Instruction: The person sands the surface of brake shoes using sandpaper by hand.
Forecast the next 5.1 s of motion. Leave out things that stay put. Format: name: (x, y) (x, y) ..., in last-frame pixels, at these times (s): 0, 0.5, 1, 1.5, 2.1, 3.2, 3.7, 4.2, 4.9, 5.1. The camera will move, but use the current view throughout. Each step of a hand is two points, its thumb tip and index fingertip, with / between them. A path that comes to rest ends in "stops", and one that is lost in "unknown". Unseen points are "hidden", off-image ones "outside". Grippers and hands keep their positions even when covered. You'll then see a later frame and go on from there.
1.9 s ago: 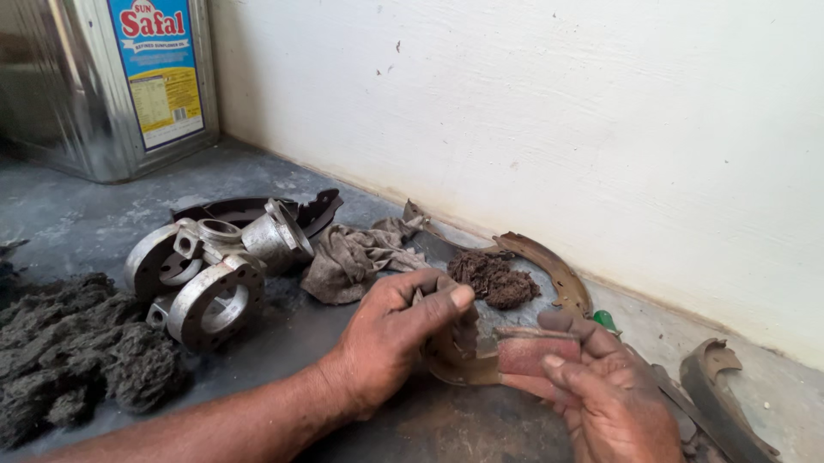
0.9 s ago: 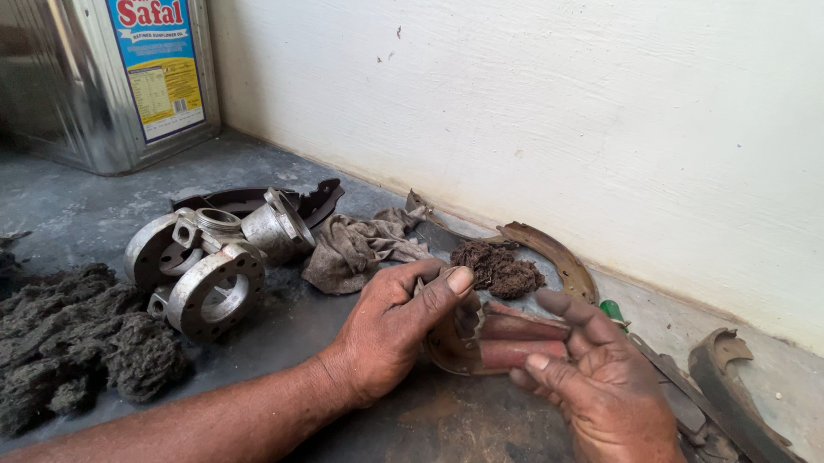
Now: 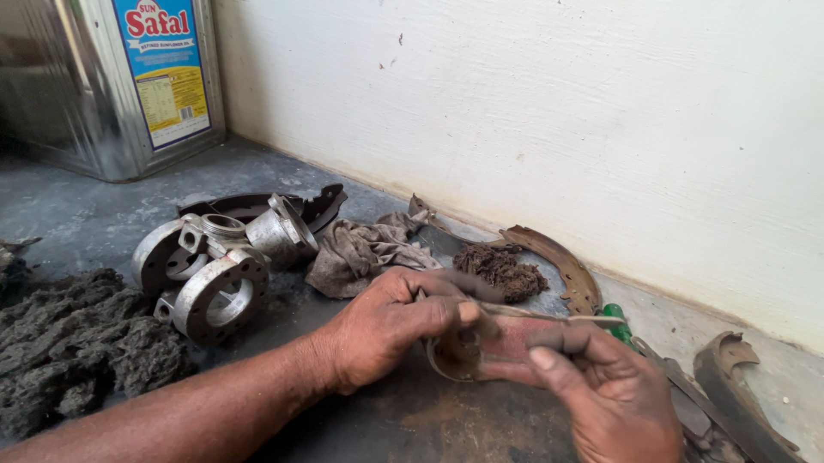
red sandpaper piece: (515, 345) (508, 346) (519, 352) (513, 353) (519, 351) (526, 369) (507, 378) (506, 375) (457, 377) (489, 371)
left hand: (470, 308)/(480, 337) (469, 294)/(492, 322) (476, 304)/(487, 338) (479, 313)/(499, 333) (473, 336)/(507, 340) (458, 242)/(457, 304) (436, 227)/(447, 298) (442, 231)/(449, 306) (440, 249)/(442, 303) (443, 255)/(450, 313)
right hand: (543, 358)/(529, 349) (521, 373)/(531, 304) (527, 372)/(548, 306) (545, 365)/(544, 328) (542, 349)/(550, 324) (545, 387)/(525, 375) (529, 387)/(509, 386) (555, 410)/(514, 385) (491, 400)/(457, 371) (527, 403)/(502, 368)

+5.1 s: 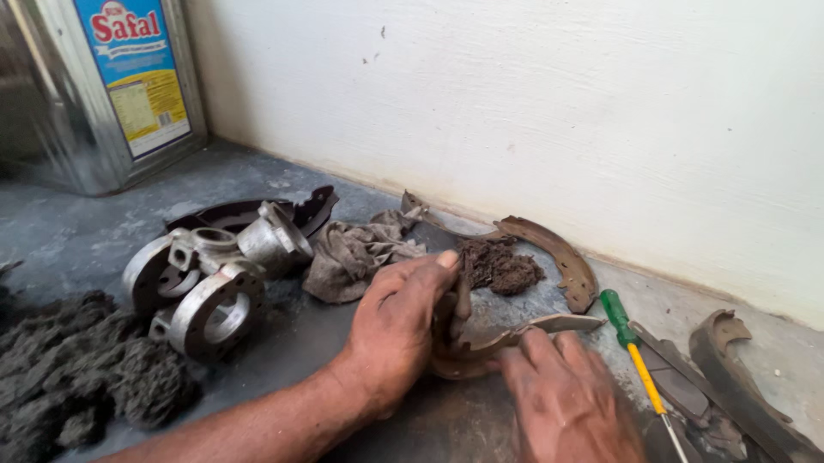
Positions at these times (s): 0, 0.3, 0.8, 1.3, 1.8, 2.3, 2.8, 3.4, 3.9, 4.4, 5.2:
red sandpaper piece: (496, 365) (514, 360) (552, 348) (538, 354) (523, 354) (516, 358) (537, 326) (481, 344) (539, 338) (520, 371) hidden
left hand: (447, 259)/(457, 317) (439, 249)/(455, 310) (434, 231)/(445, 304) (428, 216)/(442, 303) (427, 209)/(435, 301) (425, 212)/(436, 303) (437, 218)/(468, 306) (472, 259)/(488, 329) (445, 231)/(466, 315) (429, 217)/(443, 307) (442, 264)/(457, 328)
right hand: (535, 395)/(508, 361) (520, 368)/(504, 351) (583, 373)/(558, 362) (567, 367)/(538, 351) (548, 370)/(522, 348) (541, 377)/(524, 368) (551, 340)/(551, 327) (497, 366)/(488, 356) (562, 355)/(549, 336) (538, 391)/(524, 371) (492, 400)/(477, 379)

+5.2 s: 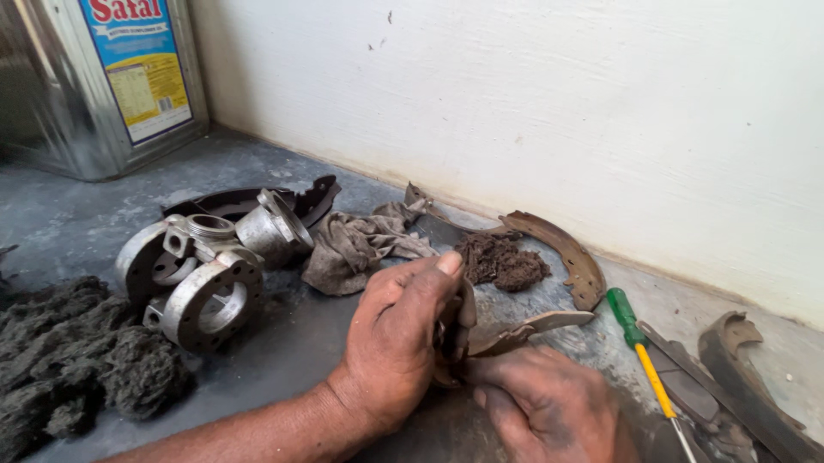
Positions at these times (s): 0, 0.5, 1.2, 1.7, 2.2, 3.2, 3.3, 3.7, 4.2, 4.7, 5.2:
rusty brake shoe with lever: (471, 345) (484, 348) (484, 350) (482, 367) (481, 370) (472, 373) (475, 372) (475, 370) (482, 373) stops
red sandpaper piece: hidden hidden hidden (586, 351) (526, 365) hidden hidden hidden hidden hidden hidden
left hand: (446, 259)/(459, 327) (451, 264)/(465, 328) (453, 257)/(466, 323) (451, 234)/(464, 306) (461, 239)/(468, 321) (454, 228)/(473, 318) (453, 230)/(466, 319) (458, 231)/(469, 315) (449, 232)/(467, 325) (453, 232)/(469, 319) (459, 236)/(471, 326)
right hand: (492, 401)/(477, 379) (496, 402)/(484, 378) (485, 405)/(476, 384) (572, 344)/(568, 329) (547, 374)/(528, 369) (542, 380)/(516, 378) (548, 378)/(530, 362) (550, 395)/(522, 367) (547, 374)/(540, 355) (545, 380)/(532, 366) (549, 374)/(536, 361)

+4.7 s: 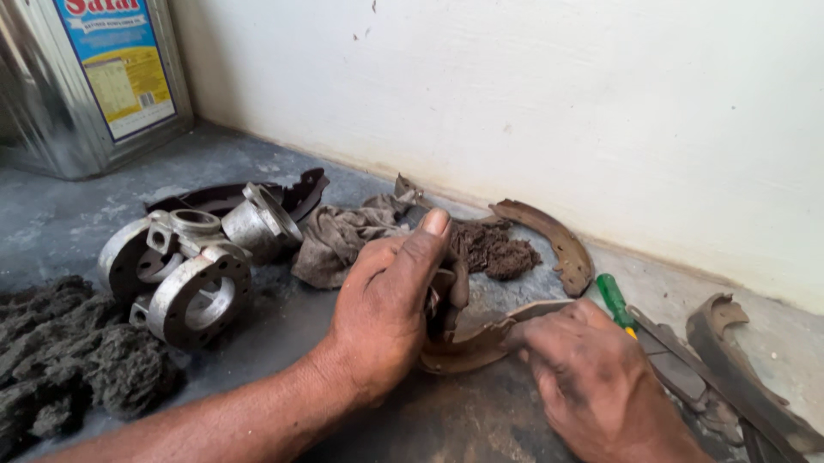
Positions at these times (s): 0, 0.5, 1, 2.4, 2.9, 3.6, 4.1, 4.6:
rusty brake shoe with lever: (463, 354) (467, 356) (480, 331) (492, 332) (519, 320) (503, 328) (512, 329) (502, 335)
red sandpaper piece: hidden hidden hidden (474, 362) (492, 360) (480, 357) (505, 353) (500, 351)
left hand: (434, 216)/(453, 304) (440, 220)/(455, 311) (432, 264)/(452, 321) (439, 304)/(465, 299) (450, 307)/(468, 306) (444, 312)/(469, 301) (452, 309)/(487, 319) (436, 324)/(468, 332)
right hand: (532, 363)/(519, 349) (535, 356)/(522, 344) (480, 379)/(478, 374) (477, 374)/(473, 352) (473, 368)/(467, 349) (512, 379)/(496, 364) (520, 374)/(508, 358) (519, 369)/(509, 348)

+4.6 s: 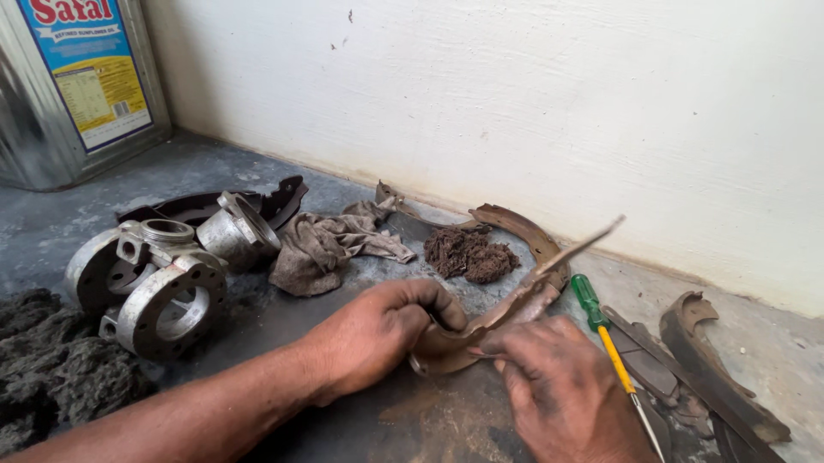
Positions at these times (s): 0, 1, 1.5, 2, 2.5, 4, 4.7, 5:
rusty brake shoe with lever: (482, 334) (493, 310) (493, 317) (492, 318) (486, 320) (428, 286) (441, 287) (428, 284)
red sandpaper piece: (482, 351) (422, 412) (418, 417) (429, 410) (524, 333) (542, 293) (490, 319) (477, 341)
left hand: (416, 325)/(448, 332) (460, 387)/(472, 304) (454, 397)/(469, 312) (456, 404)/(474, 308) (429, 368)/(467, 315) (432, 221)/(400, 228) (394, 250)/(398, 264) (389, 249)/(392, 255)
right hand: (501, 368)/(490, 348) (441, 393)/(427, 410) (459, 428)/(438, 420) (498, 420)/(463, 413) (528, 347)/(523, 331) (553, 296)/(544, 293) (513, 327)/(506, 304) (497, 358)/(490, 333)

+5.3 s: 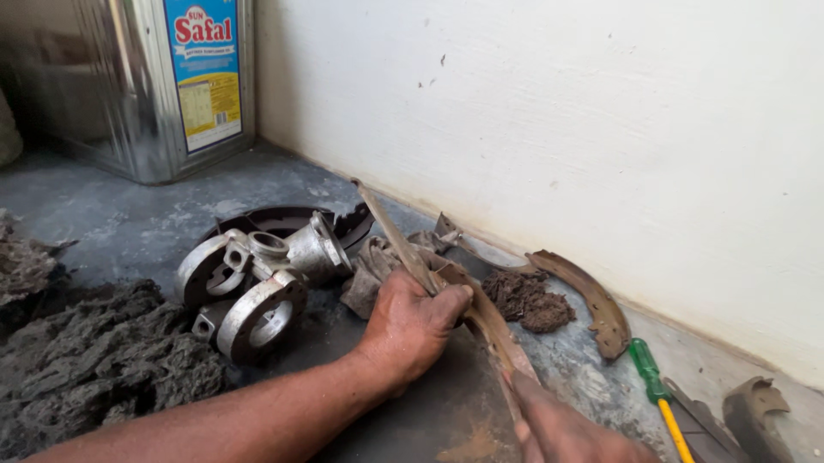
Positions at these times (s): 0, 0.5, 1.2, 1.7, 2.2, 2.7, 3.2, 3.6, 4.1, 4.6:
rusty brake shoe with lever: (492, 328) (482, 330) (493, 345) (502, 348) (536, 342) (547, 355) (547, 359) (544, 359) (547, 370) (535, 370)
red sandpaper piece: (510, 388) (494, 369) (535, 405) (541, 368) (610, 363) (622, 358) (614, 361) (616, 359) (625, 367) (620, 421)
left hand: (465, 293)/(464, 304) (460, 287)/(455, 291) (461, 288)/(458, 298) (466, 284)/(465, 290) (483, 295)/(502, 310) (495, 283)/(515, 357) (477, 323)/(517, 341) (520, 381)/(552, 423) (491, 413)/(482, 331) (484, 421)/(459, 359)
right hand: (521, 417)/(518, 370) (514, 398)/(502, 372) (562, 423)/(555, 370) (504, 446)/(532, 361) (595, 405)/(618, 347) (597, 402)/(628, 343) (590, 406)/(622, 348) (591, 411)/(622, 348) (640, 377)/(637, 350) (634, 437)/(631, 410)

